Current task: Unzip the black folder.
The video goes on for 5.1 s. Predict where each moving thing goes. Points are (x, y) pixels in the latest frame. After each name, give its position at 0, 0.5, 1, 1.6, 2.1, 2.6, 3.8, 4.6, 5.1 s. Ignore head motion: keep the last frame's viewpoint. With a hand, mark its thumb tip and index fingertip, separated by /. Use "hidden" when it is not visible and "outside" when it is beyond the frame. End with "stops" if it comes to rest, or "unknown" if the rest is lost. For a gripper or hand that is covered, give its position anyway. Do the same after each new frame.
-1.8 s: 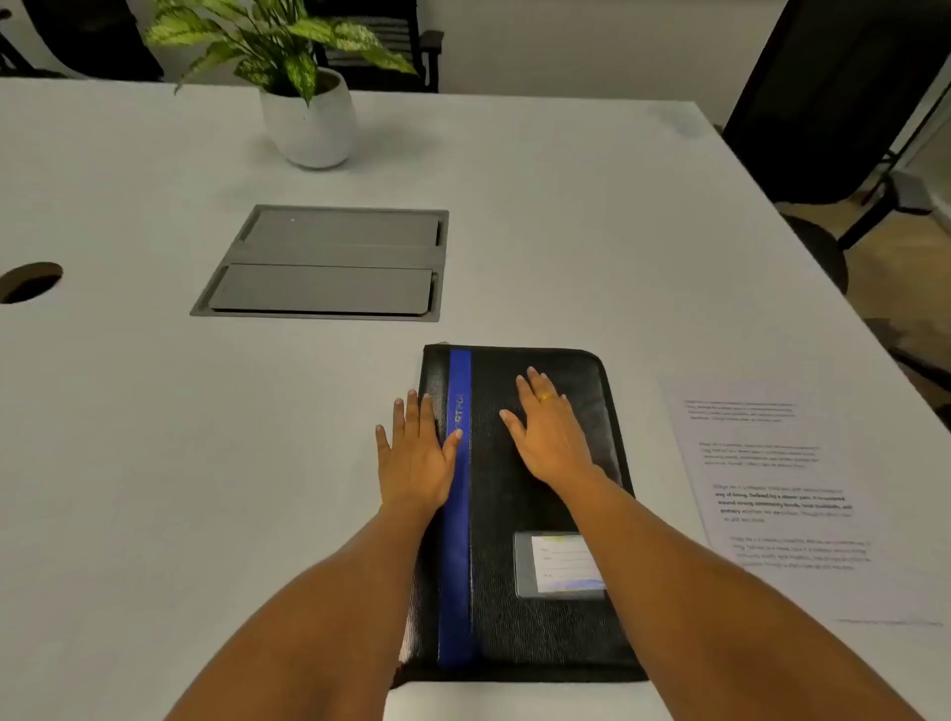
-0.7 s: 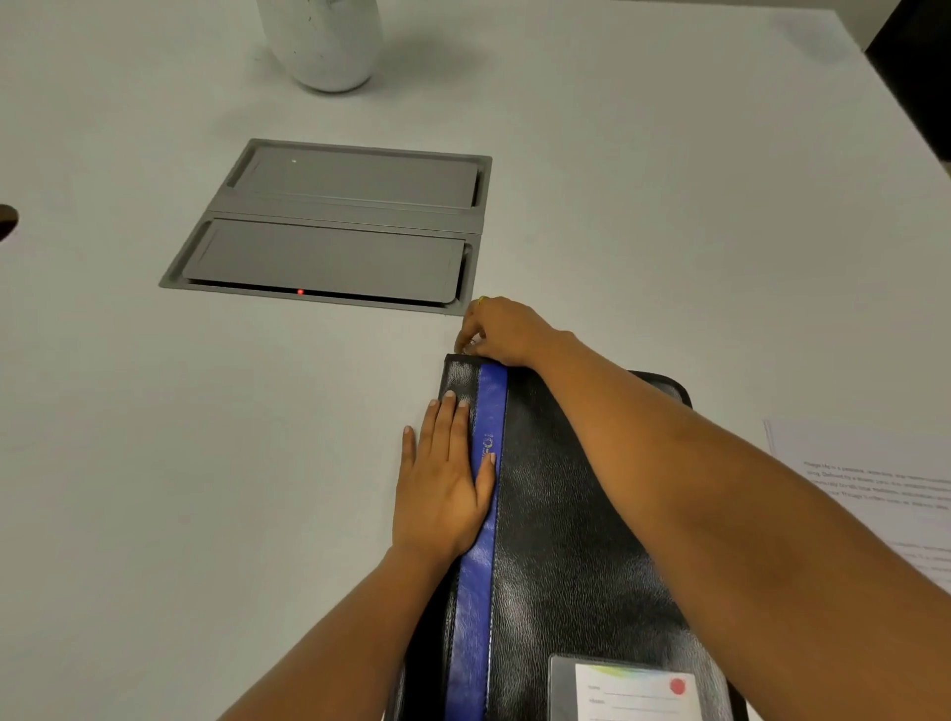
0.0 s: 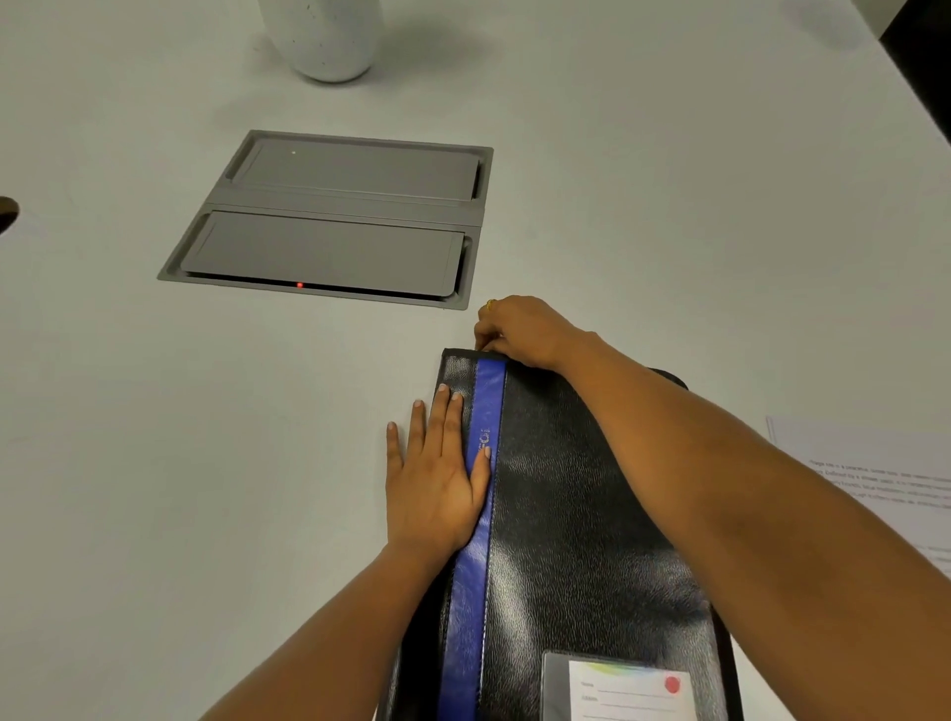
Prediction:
black zip folder with blue stripe: (562, 568) (562, 566) (567, 563) (566, 563) (559, 564) (552, 559) (546, 550) (544, 541) (542, 541)
left hand: (482, 442)/(452, 389) (486, 434)/(456, 397) (490, 397)/(452, 350) (488, 398)/(449, 350) (488, 398)/(450, 349) (576, 409)/(562, 358) (571, 408)/(556, 361) (566, 411)/(556, 374) (614, 454)/(588, 399)
right hand: (487, 343)/(481, 346) (488, 347)/(477, 343) (492, 351)/(482, 349) (557, 357)/(546, 358) (598, 360)/(584, 357) (598, 358)/(586, 359) (702, 405)/(691, 399) (696, 416)/(691, 416) (694, 417)/(692, 422)

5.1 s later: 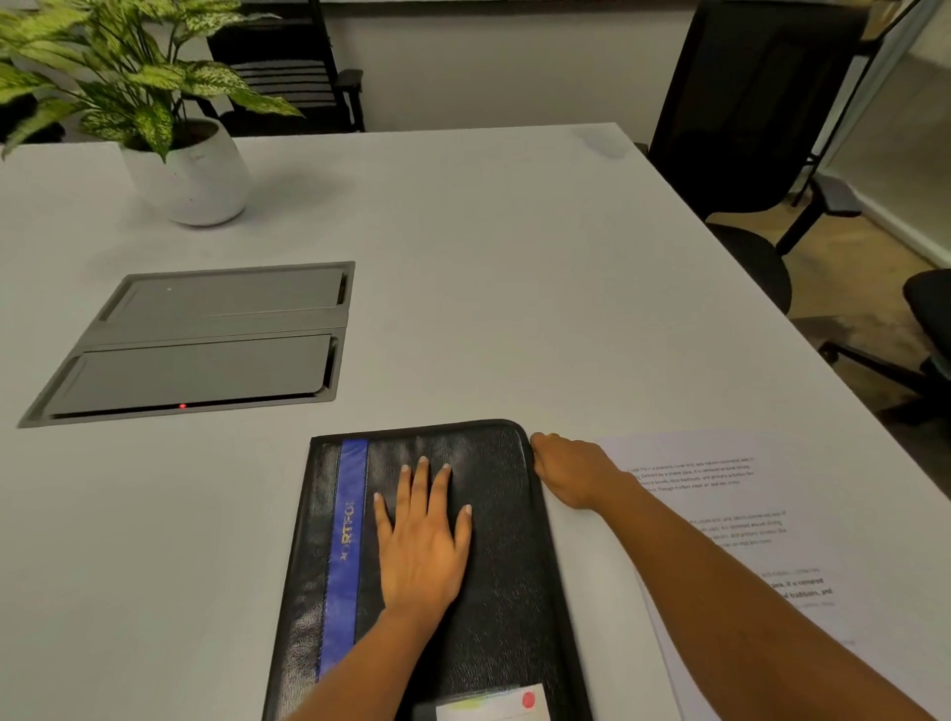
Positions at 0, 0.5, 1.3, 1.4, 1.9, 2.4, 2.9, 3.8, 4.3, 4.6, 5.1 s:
left hand: (465, 500)/(440, 456) (468, 498)/(440, 457) (464, 496)/(440, 457) (465, 496)/(439, 457) (466, 495)/(440, 457) (464, 496)/(440, 457) (464, 496)/(440, 458) (462, 495)/(439, 458) (463, 496)/(440, 457) (462, 502)/(442, 469) (553, 544)/(495, 476)
right hand: (535, 453)/(538, 458) (532, 451)/(540, 467) (541, 474)/(565, 495) (540, 473)/(561, 492) (543, 466)/(535, 456) (551, 493)/(540, 491) (542, 492)/(554, 508) (552, 509)/(567, 524) (551, 503)/(567, 518) (552, 502)/(543, 494) (556, 497)/(549, 494)

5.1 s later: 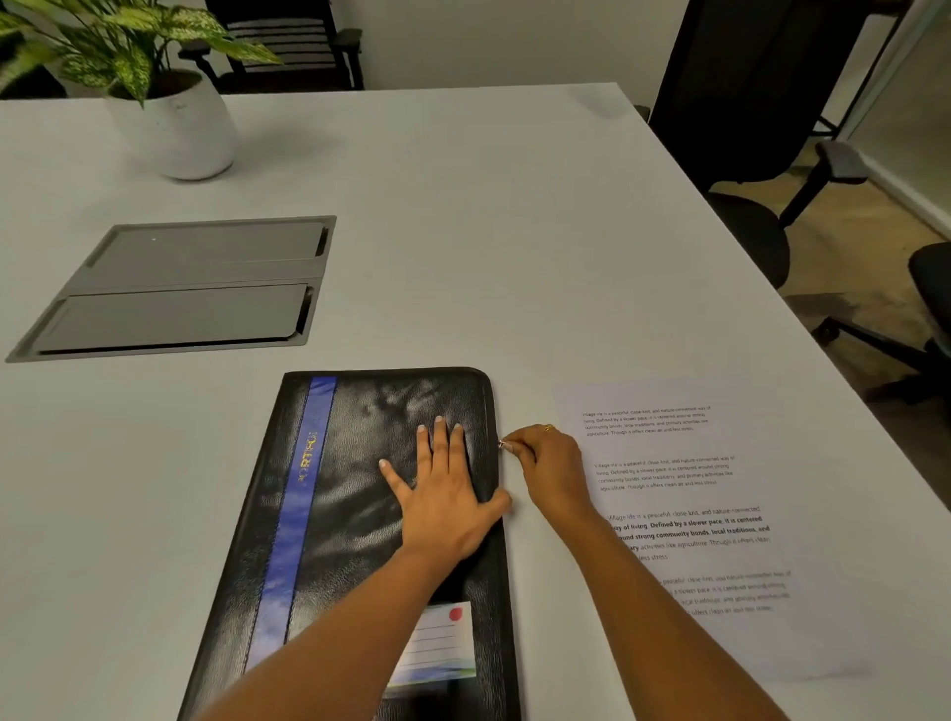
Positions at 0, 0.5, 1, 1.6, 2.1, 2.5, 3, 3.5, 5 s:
left hand: (503, 478)/(452, 415) (495, 478)/(454, 420) (500, 484)/(453, 429) (495, 480)/(471, 479) (496, 513)/(478, 508) (497, 482)/(471, 479) (460, 498)/(471, 495) (461, 502)/(474, 497) (469, 471)/(471, 468)
right hand: (509, 436)/(505, 435) (513, 453)/(505, 450) (510, 447)/(511, 453) (507, 457)/(518, 471) (507, 462)/(516, 475) (510, 458)/(521, 479) (514, 463)/(513, 464) (512, 474)/(512, 478) (502, 446)/(500, 443)

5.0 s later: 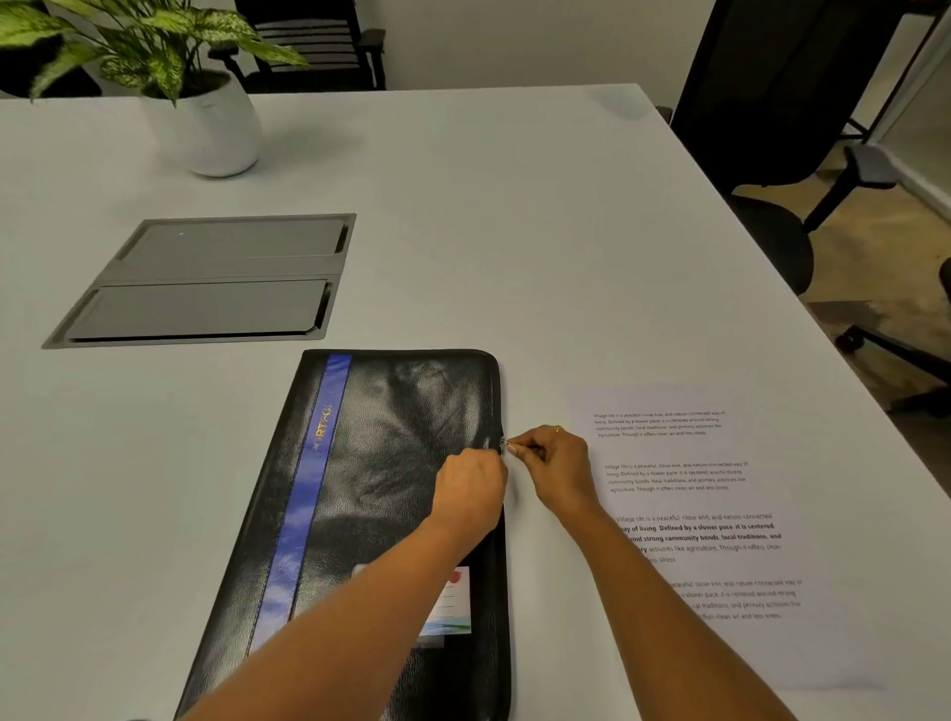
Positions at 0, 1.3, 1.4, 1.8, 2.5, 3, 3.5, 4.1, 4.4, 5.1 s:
left hand: (479, 468)/(481, 465) (437, 445)/(419, 408) stops
right hand: (513, 444)/(511, 441) (509, 453)/(510, 463) (509, 456)/(516, 472) (507, 461)/(518, 471) (517, 444)/(510, 444) (511, 425)/(506, 426) (511, 500)/(509, 498) (515, 497)/(512, 502) (505, 501)/(517, 509) (507, 570)/(514, 579)

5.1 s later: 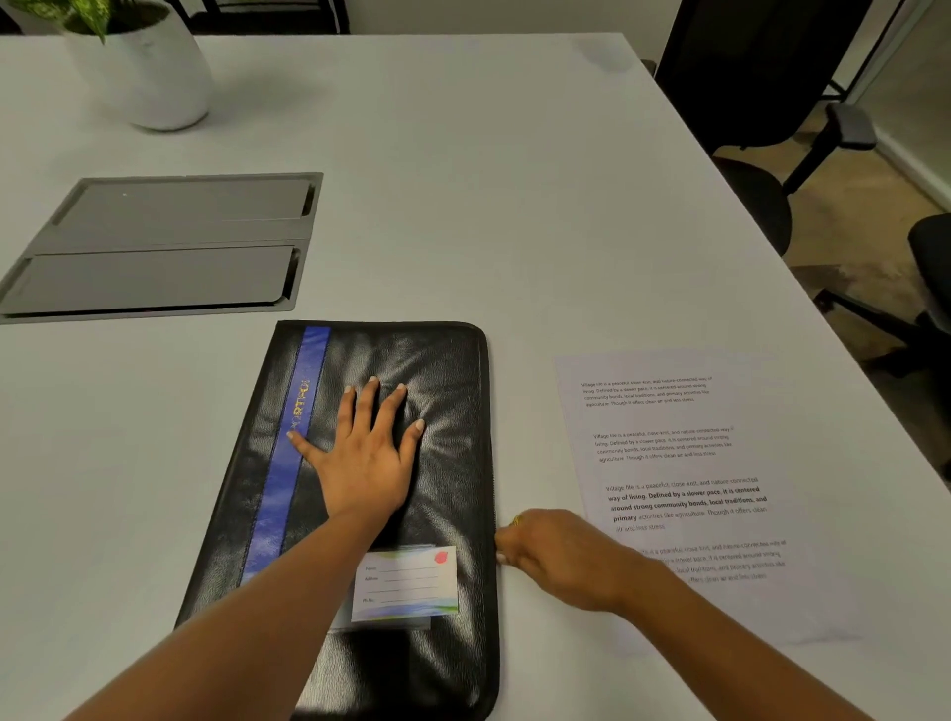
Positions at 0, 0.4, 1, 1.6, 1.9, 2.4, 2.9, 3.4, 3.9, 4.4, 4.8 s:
black zip folder with blue stripe: (360, 482) (361, 482) (352, 501) (351, 502) (353, 503) (352, 503) (359, 521) (359, 525) (357, 529) (360, 532) (355, 549)
left hand: (418, 419)/(400, 384) (419, 419)/(401, 384) (418, 537)/(405, 464) (420, 525)/(404, 462) (419, 520)/(404, 462) (418, 520)/(406, 463) (412, 666)/(392, 520) (428, 640)/(392, 533) (427, 631)/(389, 530) (430, 630)/(389, 531) (426, 645)/(393, 592)
right hand: (496, 545)/(503, 553) (494, 542)/(501, 548) (495, 549)/(515, 561) (499, 579)/(515, 584) (501, 637)/(513, 641) (507, 646)/(519, 652) (531, 623)/(540, 625) (537, 649)/(567, 677) (521, 702)/(529, 705) outside outside

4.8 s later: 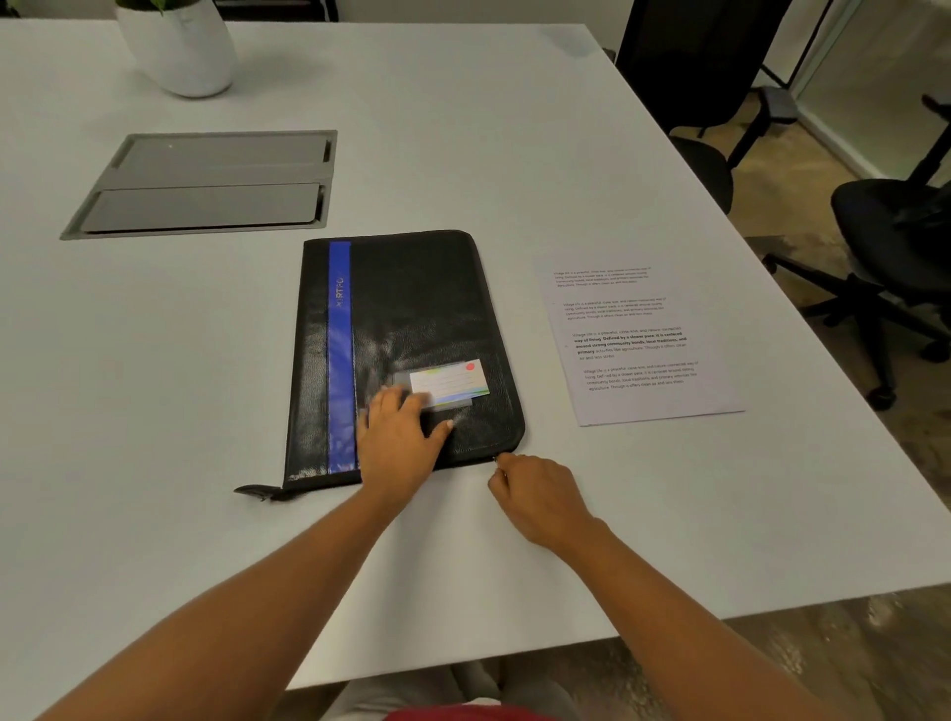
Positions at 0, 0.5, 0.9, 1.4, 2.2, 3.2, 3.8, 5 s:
left hand: (449, 414)/(423, 394) (508, 452)/(501, 483) (488, 460)/(497, 493) (480, 461)/(474, 488) (477, 460)/(468, 489) (479, 466)/(466, 480) (481, 461)/(466, 476) (466, 464)/(457, 485)
right hand: (499, 462)/(505, 479) (504, 468)/(499, 475) (517, 424)/(519, 460) (499, 425)/(518, 446) (503, 422)/(517, 447) (484, 426)/(525, 451) (486, 425)/(512, 452) (492, 422)/(518, 451)

